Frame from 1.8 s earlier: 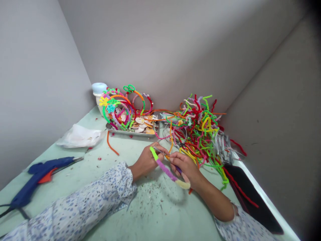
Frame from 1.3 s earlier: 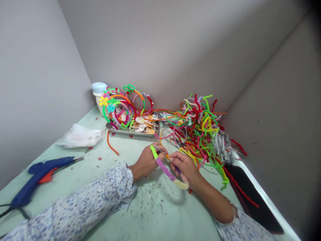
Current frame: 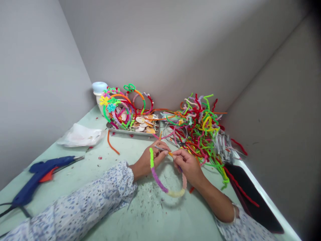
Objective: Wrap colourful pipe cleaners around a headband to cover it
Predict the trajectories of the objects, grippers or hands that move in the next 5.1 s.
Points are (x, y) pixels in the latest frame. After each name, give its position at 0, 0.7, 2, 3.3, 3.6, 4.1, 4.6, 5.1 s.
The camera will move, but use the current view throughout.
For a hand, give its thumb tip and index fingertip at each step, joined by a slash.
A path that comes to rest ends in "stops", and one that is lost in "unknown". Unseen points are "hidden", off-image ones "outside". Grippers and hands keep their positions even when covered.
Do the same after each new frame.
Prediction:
multicolour wrapped headband: (166, 190) (162, 192) (157, 193) (154, 192) (154, 193) (162, 168) (206, 147) (204, 148)
light orange pipe cleaner: (160, 141) (156, 143) (143, 152) (165, 154) (165, 155) (168, 150) (168, 144) (163, 143)
left hand: (168, 152)/(171, 156) (168, 152)/(168, 158) (168, 151)/(166, 157) (166, 152)/(166, 157) (166, 152)/(166, 157) (159, 143)/(164, 140) (162, 144)/(163, 142) (170, 153)/(173, 152)
right hand: (174, 156)/(173, 156) (175, 155)/(173, 156) (174, 156)/(173, 156) (173, 157)/(169, 153) (172, 157)/(169, 155) (180, 149)/(177, 148) (182, 149)/(181, 149) (177, 154)/(177, 157)

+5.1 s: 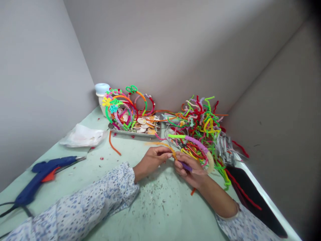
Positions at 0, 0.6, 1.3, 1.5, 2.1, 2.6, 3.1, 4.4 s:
multicolour wrapped headband: (206, 150) (202, 151) (193, 155) (185, 159) (175, 168) (166, 177) (159, 184) (178, 166)
light orange pipe cleaner: (165, 145) (163, 144) (168, 141) (170, 141) (178, 138) (174, 142) (172, 140) (169, 138)
left hand: (171, 155)/(174, 153) (171, 155)/(172, 156) (170, 155)/(168, 158) (169, 155)/(168, 157) (168, 156)/(167, 158) (167, 155)/(167, 157) (166, 155)/(165, 157) (167, 155)/(168, 150)
right hand: (178, 156)/(179, 159) (176, 157)/(177, 160) (172, 157)/(172, 161) (171, 157)/(170, 160) (170, 159)/(170, 162) (170, 159)/(169, 162) (170, 159)/(169, 161) (172, 158)/(172, 161)

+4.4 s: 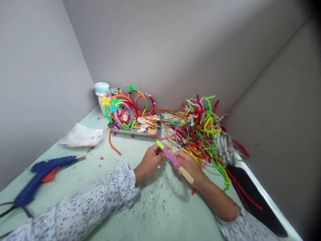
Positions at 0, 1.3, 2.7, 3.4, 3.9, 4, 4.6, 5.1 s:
multicolour wrapped headband: (178, 166) (179, 173) (166, 185) (164, 187) (166, 186) (167, 181) (188, 173) (187, 161)
light orange pipe cleaner: (170, 138) (150, 143) (145, 151) (143, 158) (143, 158) (142, 158) (171, 156) (168, 166)
left hand: (167, 154)/(169, 149) (168, 153)/(171, 156) (168, 153)/(170, 155) (170, 153)/(169, 157) (170, 153)/(168, 157) (168, 151)/(167, 156) (171, 153)/(170, 157) (172, 156)/(170, 162)
right hand: (173, 157)/(173, 160) (172, 158)/(173, 160) (173, 157)/(173, 160) (173, 157)/(173, 160) (174, 157)/(173, 159) (176, 154)/(173, 155) (176, 152)/(174, 154) (174, 155)/(173, 158)

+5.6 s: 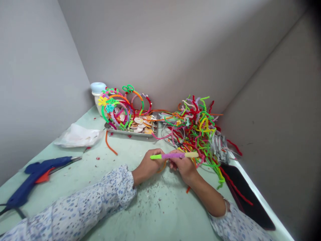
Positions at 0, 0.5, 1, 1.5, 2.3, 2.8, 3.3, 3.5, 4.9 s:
multicolour wrapped headband: (181, 155) (185, 153) (199, 132) (188, 137) (184, 135) (184, 132) (185, 133) (185, 135) (185, 139)
light orange pipe cleaner: (162, 169) (169, 161) (171, 164) (161, 177) (163, 172) (165, 157) (165, 158) (165, 160) (171, 148)
left hand: (168, 157)/(165, 161) (170, 157)/(170, 159) (164, 149)/(165, 147) (167, 156)/(169, 154) (166, 156)/(168, 156) (166, 156)/(167, 157) (165, 156)/(167, 156) (165, 156)/(167, 157) (168, 155)/(170, 157)
right hand: (170, 155)/(169, 159) (173, 152)/(172, 158) (179, 149)/(179, 153) (172, 152)/(173, 159) (170, 153)/(171, 162) stops

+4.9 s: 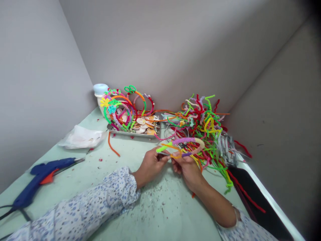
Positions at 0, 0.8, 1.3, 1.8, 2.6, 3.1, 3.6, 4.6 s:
multicolour wrapped headband: (190, 139) (189, 140) (184, 144) (182, 157) (181, 143) (178, 145) (179, 147) (176, 148)
light orange pipe cleaner: (175, 149) (170, 145) (163, 150) (161, 151) (164, 142) stops
left hand: (171, 157)/(173, 158) (171, 156)/(172, 159) (169, 156)/(169, 159) (169, 156)/(167, 158) (167, 155)/(167, 160) (166, 156)/(165, 159) stops

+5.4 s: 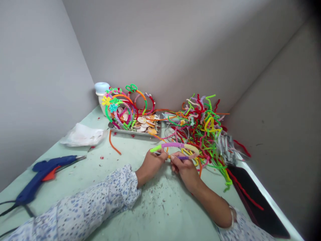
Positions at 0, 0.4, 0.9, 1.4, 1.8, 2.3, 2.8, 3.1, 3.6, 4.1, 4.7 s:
multicolour wrapped headband: (180, 145) (188, 138) (188, 140) (189, 142) (188, 141) (188, 141) (187, 138) (188, 141) (186, 140) (187, 144) (186, 146)
light orange pipe cleaner: (165, 141) (170, 142) (166, 141) (162, 141) (158, 142) (157, 145) (169, 153) (170, 153) (170, 154) (169, 155) (167, 164)
left hand: (167, 153)/(164, 160) (169, 153)/(168, 149) (170, 155)/(170, 152) (169, 153)/(171, 151) (168, 153)/(171, 152) (168, 153)/(171, 153) (168, 152)/(171, 156) (169, 152)/(173, 156) (168, 153)/(169, 159) (169, 153)/(171, 160) (170, 154)/(172, 159)

